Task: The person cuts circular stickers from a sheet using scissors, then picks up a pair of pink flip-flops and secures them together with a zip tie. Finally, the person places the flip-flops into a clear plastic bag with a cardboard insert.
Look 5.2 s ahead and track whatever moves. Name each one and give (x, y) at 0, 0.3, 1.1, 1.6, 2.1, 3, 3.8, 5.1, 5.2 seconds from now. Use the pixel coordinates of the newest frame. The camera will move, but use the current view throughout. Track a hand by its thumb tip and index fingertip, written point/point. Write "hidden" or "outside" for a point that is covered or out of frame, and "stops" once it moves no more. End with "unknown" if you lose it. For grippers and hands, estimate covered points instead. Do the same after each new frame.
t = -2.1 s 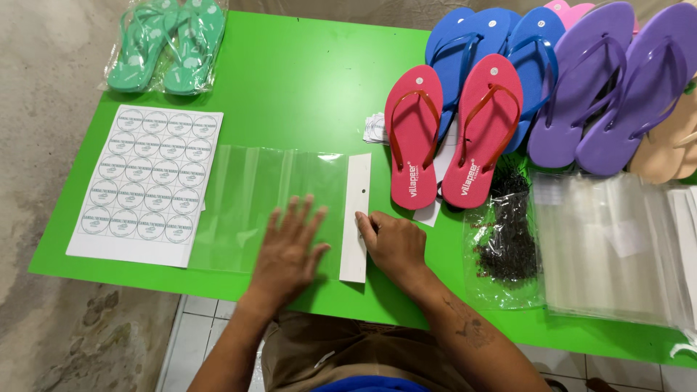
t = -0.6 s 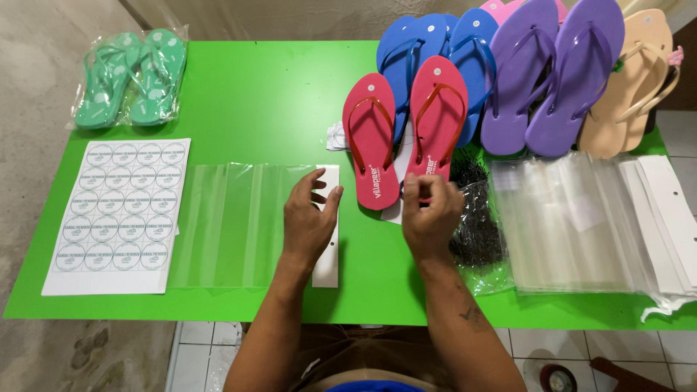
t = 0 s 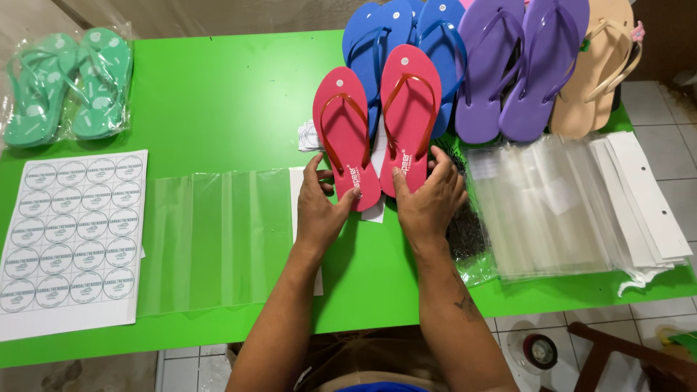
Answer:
pink flip-flop: (345, 138) (344, 135) (320, 120) (346, 109) (328, 99) (340, 101) (333, 100) (364, 113) (376, 122)
pink flip-flop: (408, 121) (403, 120) (406, 119) (401, 127) (397, 126) (389, 132) (396, 128) (409, 159) (415, 175)
left hand: (358, 192)/(320, 157) (341, 184)/(316, 154) (302, 170)/(300, 146) (318, 179)/(321, 161) (306, 172)/(304, 158) (312, 177)/(306, 159) (308, 172)/(308, 159) (334, 187)/(331, 170) (338, 194)/(338, 175)
right hand: (393, 171)/(435, 148) (398, 166)/(418, 151) (378, 179)/(390, 159) (362, 187)/(375, 157) (363, 185)/(367, 158) (357, 191)/(359, 163) (363, 185)/(370, 160) (470, 142)/(470, 122) (482, 123)/(473, 108)

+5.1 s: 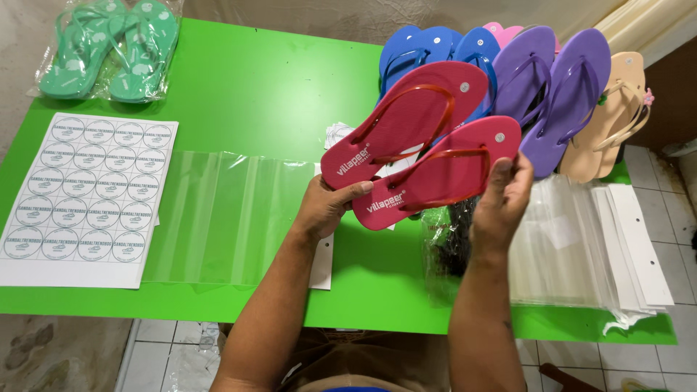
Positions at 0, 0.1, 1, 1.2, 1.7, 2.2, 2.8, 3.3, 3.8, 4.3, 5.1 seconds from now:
pink flip-flop: (406, 121) (416, 131) (428, 164) (434, 162) (443, 163) (441, 165) (423, 178) (402, 181) (407, 172) (412, 171) (394, 188)
pink flip-flop: (441, 171) (444, 187) (435, 222) (442, 221) (447, 220) (445, 221) (437, 240) (414, 234) (410, 225) (411, 225) (389, 239)
clear plastic bag with white header: (240, 219) (240, 219) (240, 219) (240, 219) (240, 219) (240, 219) (238, 226) (239, 238) (252, 240) (253, 238) (240, 225)
left hand: (367, 186)/(364, 170) (370, 193)/(369, 177) (382, 204)/(377, 194) (352, 185)/(343, 178) (344, 211)/(322, 187) (349, 228)/(334, 196) (331, 218)/(310, 184) (337, 219)/(323, 186) (329, 211)/(319, 175) (334, 215)/(326, 171) (338, 216)/(335, 176)
right hand: (508, 162)/(506, 145) (522, 146)/(510, 133) (492, 169)/(481, 169) (499, 168)/(489, 168) (503, 169)/(495, 169) (500, 170)/(493, 171) (490, 176)/(479, 176) (461, 176)/(451, 180) (462, 170)/(456, 173) (467, 168)/(466, 171) (446, 193)/(461, 172)

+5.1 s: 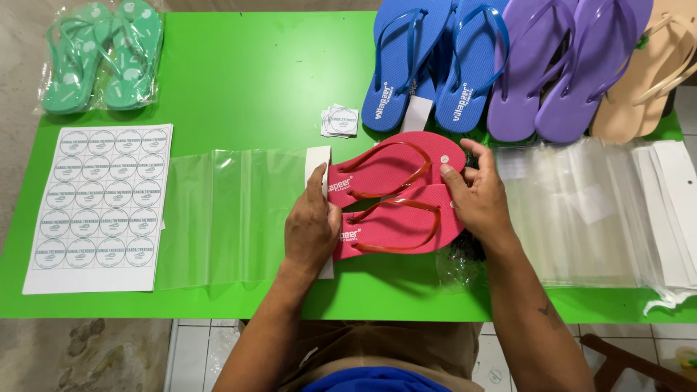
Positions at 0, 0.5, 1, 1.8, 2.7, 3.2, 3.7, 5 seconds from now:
pink flip-flop: (390, 169) (389, 177) (382, 179) (357, 188) (344, 211) (334, 207) (322, 196) (326, 192)
pink flip-flop: (388, 223) (393, 233) (378, 239) (347, 246) (314, 251) (299, 245) (291, 238) (294, 232)
clear plastic bag with white header: (246, 218) (245, 217) (253, 206) (277, 200) (278, 182) (265, 174) (255, 172) (262, 156)
left hand: (331, 204)/(321, 163) (330, 209)/(317, 166) (335, 203)/(312, 157) (365, 206)/(340, 151) (285, 285)/(271, 250) (275, 272)/(265, 252) (275, 274)/(269, 260) (295, 224)/(286, 205)
right hand: (445, 170)/(463, 145) (445, 206)/(459, 155) (433, 200)/(459, 168) (399, 230)/(434, 193) (388, 242)/(377, 230) (372, 243)/(364, 226) (361, 229)/(355, 219) (333, 297)/(343, 249)

